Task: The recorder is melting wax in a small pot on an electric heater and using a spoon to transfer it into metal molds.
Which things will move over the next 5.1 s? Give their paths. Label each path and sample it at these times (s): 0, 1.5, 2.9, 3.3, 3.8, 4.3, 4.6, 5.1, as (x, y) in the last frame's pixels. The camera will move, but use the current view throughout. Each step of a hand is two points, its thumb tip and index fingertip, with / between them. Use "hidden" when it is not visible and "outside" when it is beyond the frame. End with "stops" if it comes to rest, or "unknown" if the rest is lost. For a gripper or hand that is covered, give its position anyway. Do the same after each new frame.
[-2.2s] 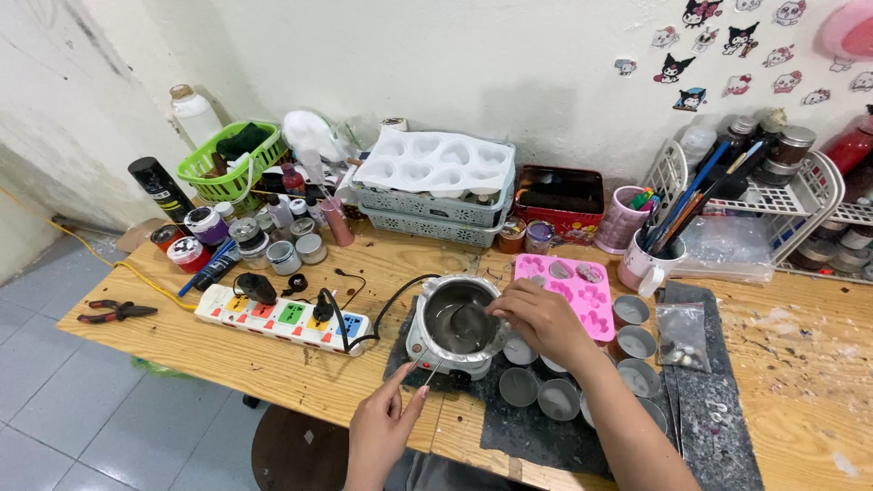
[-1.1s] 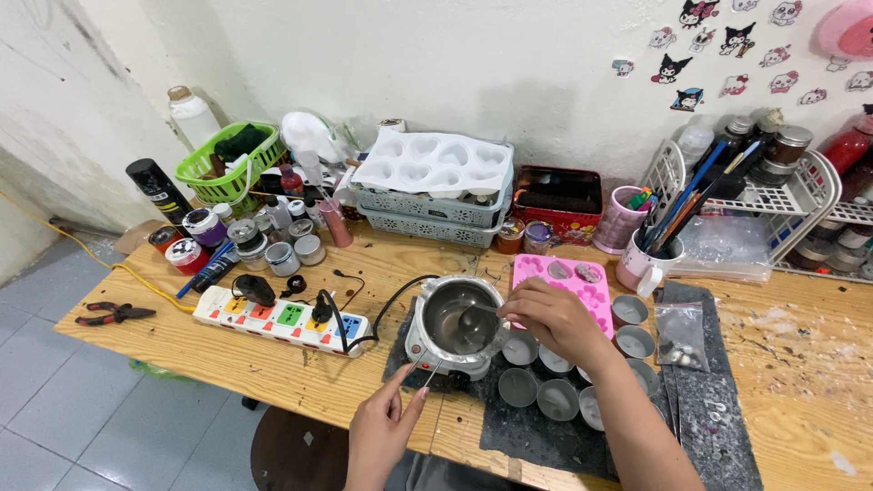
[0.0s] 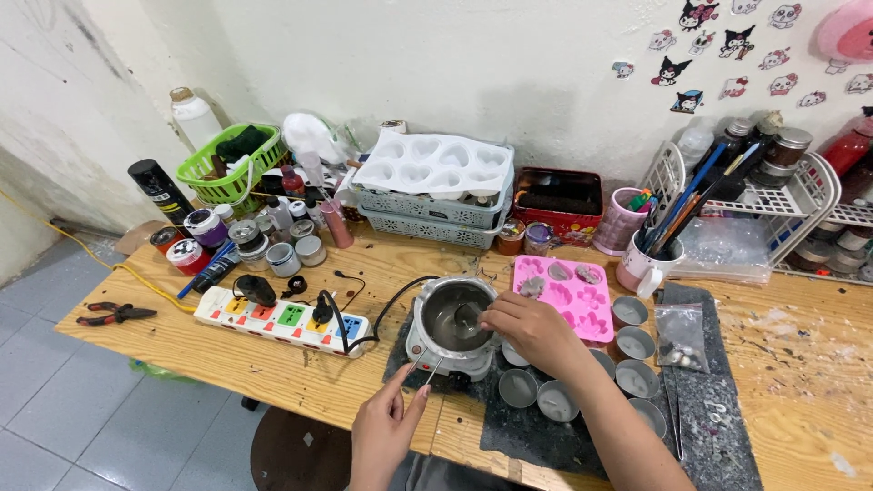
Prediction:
right hand: (485, 329)/(487, 322) (502, 322)/(493, 309) (496, 305)/(500, 305) (512, 286)/(505, 296) (491, 324)/(495, 317) (484, 335)/(485, 325) stops

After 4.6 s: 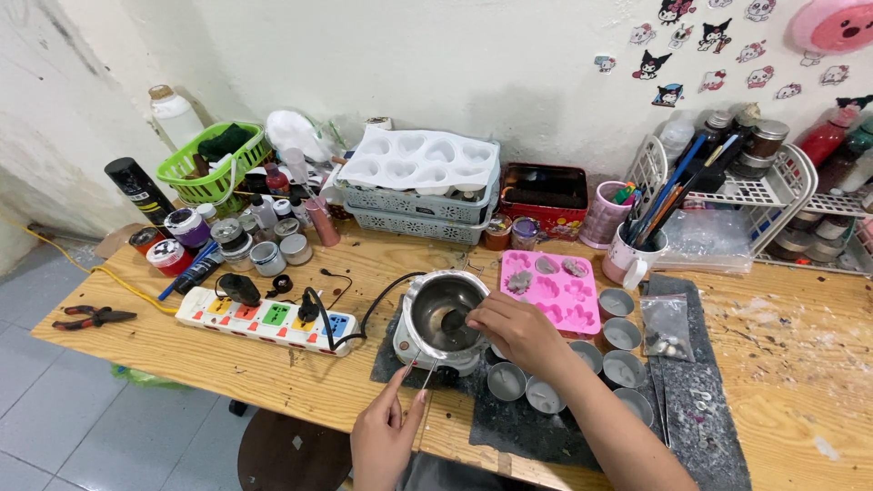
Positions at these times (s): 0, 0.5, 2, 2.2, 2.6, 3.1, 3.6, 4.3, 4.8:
metal spoon: (462, 321) (464, 314) (477, 301) (478, 310) (478, 303) (477, 301) (484, 310) (496, 321) (494, 308)
right hand: (471, 328)/(472, 319) (470, 331)/(474, 322) (485, 304)/(488, 301) (489, 298)/(488, 305) (497, 285)/(493, 290) (485, 304)/(487, 298) (493, 316)/(492, 305) (509, 293)/(500, 304) (505, 301)/(503, 294)

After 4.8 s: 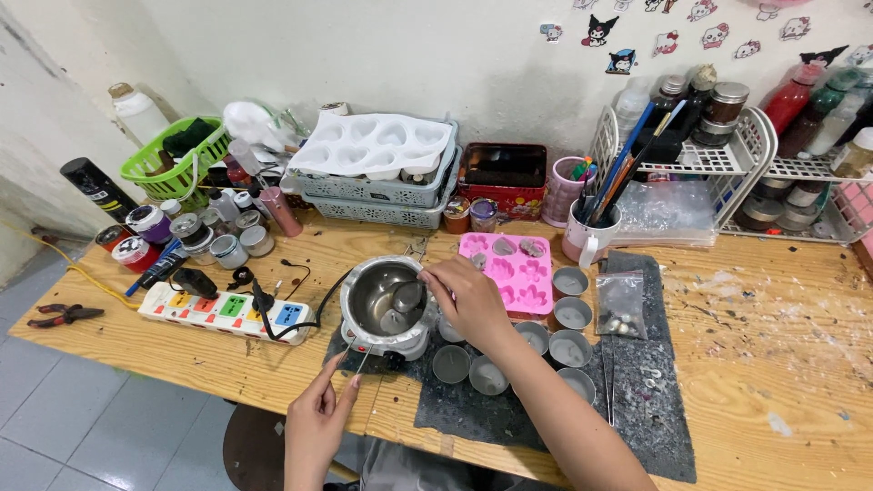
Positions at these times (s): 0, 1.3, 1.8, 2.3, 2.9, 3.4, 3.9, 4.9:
metal spoon: (416, 288) (408, 299) (421, 299) (410, 278) (406, 298) (406, 286) (401, 303) (399, 288)
right hand: (426, 280)/(426, 274) (417, 300)/(416, 292) (426, 278)/(424, 291) (423, 279)/(423, 274) (417, 295)/(416, 290) (419, 293)/(419, 285) (411, 311)/(411, 303) (410, 301)/(412, 290)

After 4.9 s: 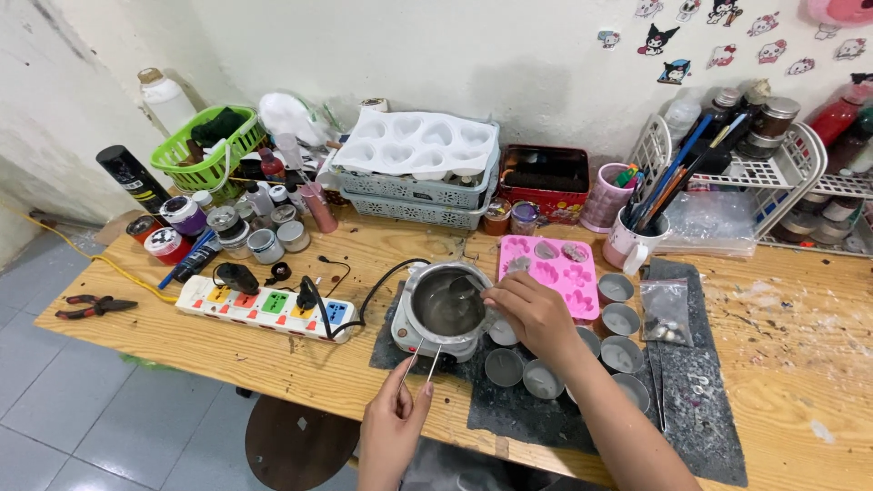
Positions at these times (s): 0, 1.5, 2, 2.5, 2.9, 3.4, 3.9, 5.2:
metal spoon: (475, 291) (484, 309) (475, 292) (464, 297) (464, 295) (477, 302) stops
left hand: (430, 387)/(411, 362) (492, 382)/(507, 387) (491, 385)/(506, 391) (490, 385)/(505, 392) (489, 386)/(504, 393) (488, 386)/(503, 393) (484, 383)/(500, 390) (482, 382)/(499, 392)
right hand: (486, 304)/(489, 293) (494, 288)/(492, 293) (498, 296)/(496, 291) (481, 308)/(481, 300) (481, 310)/(481, 301) (488, 313)/(490, 304) (481, 301)/(485, 294) (490, 296)/(488, 294)

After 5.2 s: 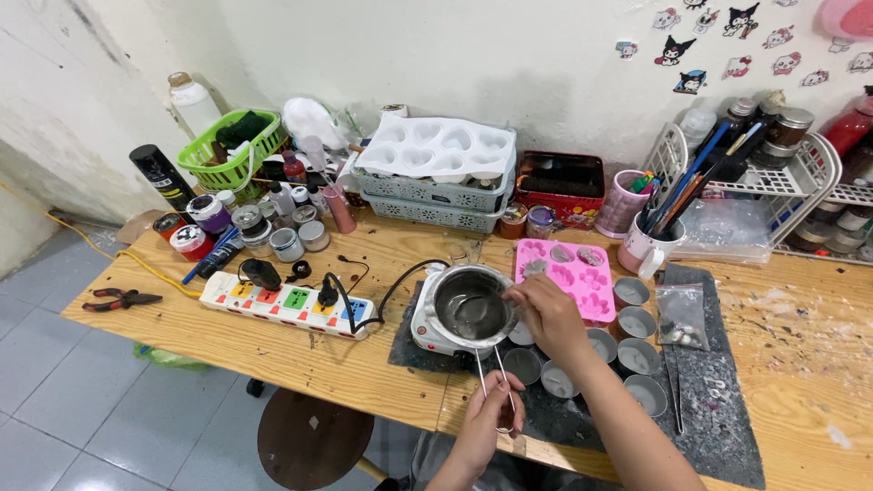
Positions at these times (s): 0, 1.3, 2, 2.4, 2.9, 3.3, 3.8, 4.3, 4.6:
metal spoon: (494, 300) (499, 290) (507, 299) (505, 289) (499, 301) (507, 313) (503, 291) (507, 303) (503, 305)
right hand: (513, 296)/(510, 294) (524, 293)/(522, 290) (542, 281)/(532, 287) (533, 297)/(530, 291) (511, 312)/(514, 306) (543, 281)/(532, 289) (533, 291)/(531, 288) (518, 304)/(523, 303) (538, 288)/(528, 290)

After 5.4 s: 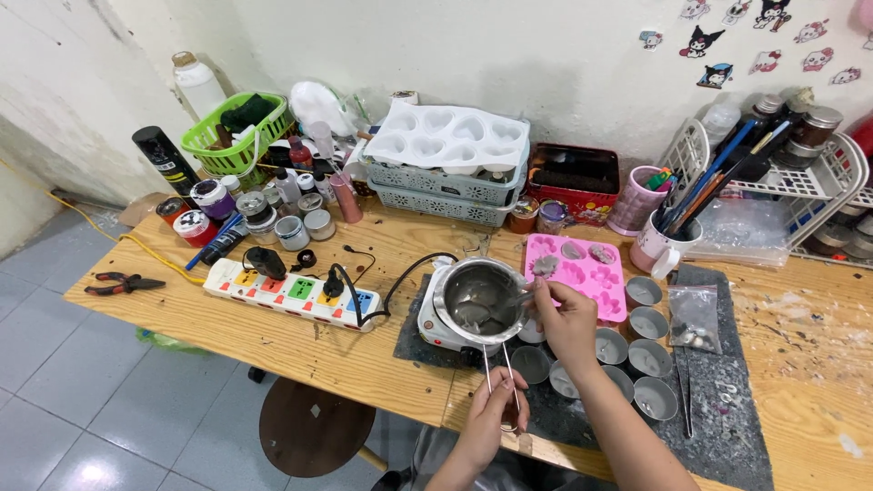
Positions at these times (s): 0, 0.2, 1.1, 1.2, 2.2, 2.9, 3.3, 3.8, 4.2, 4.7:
right hand: (537, 284)/(526, 288) (546, 282)/(536, 283) (548, 285)/(535, 291) (552, 282)/(539, 284) (536, 301)/(525, 303) (526, 312)/(531, 306) (545, 296)/(534, 300) (545, 289)/(540, 286) (519, 316)/(523, 309) (532, 311)/(535, 306)

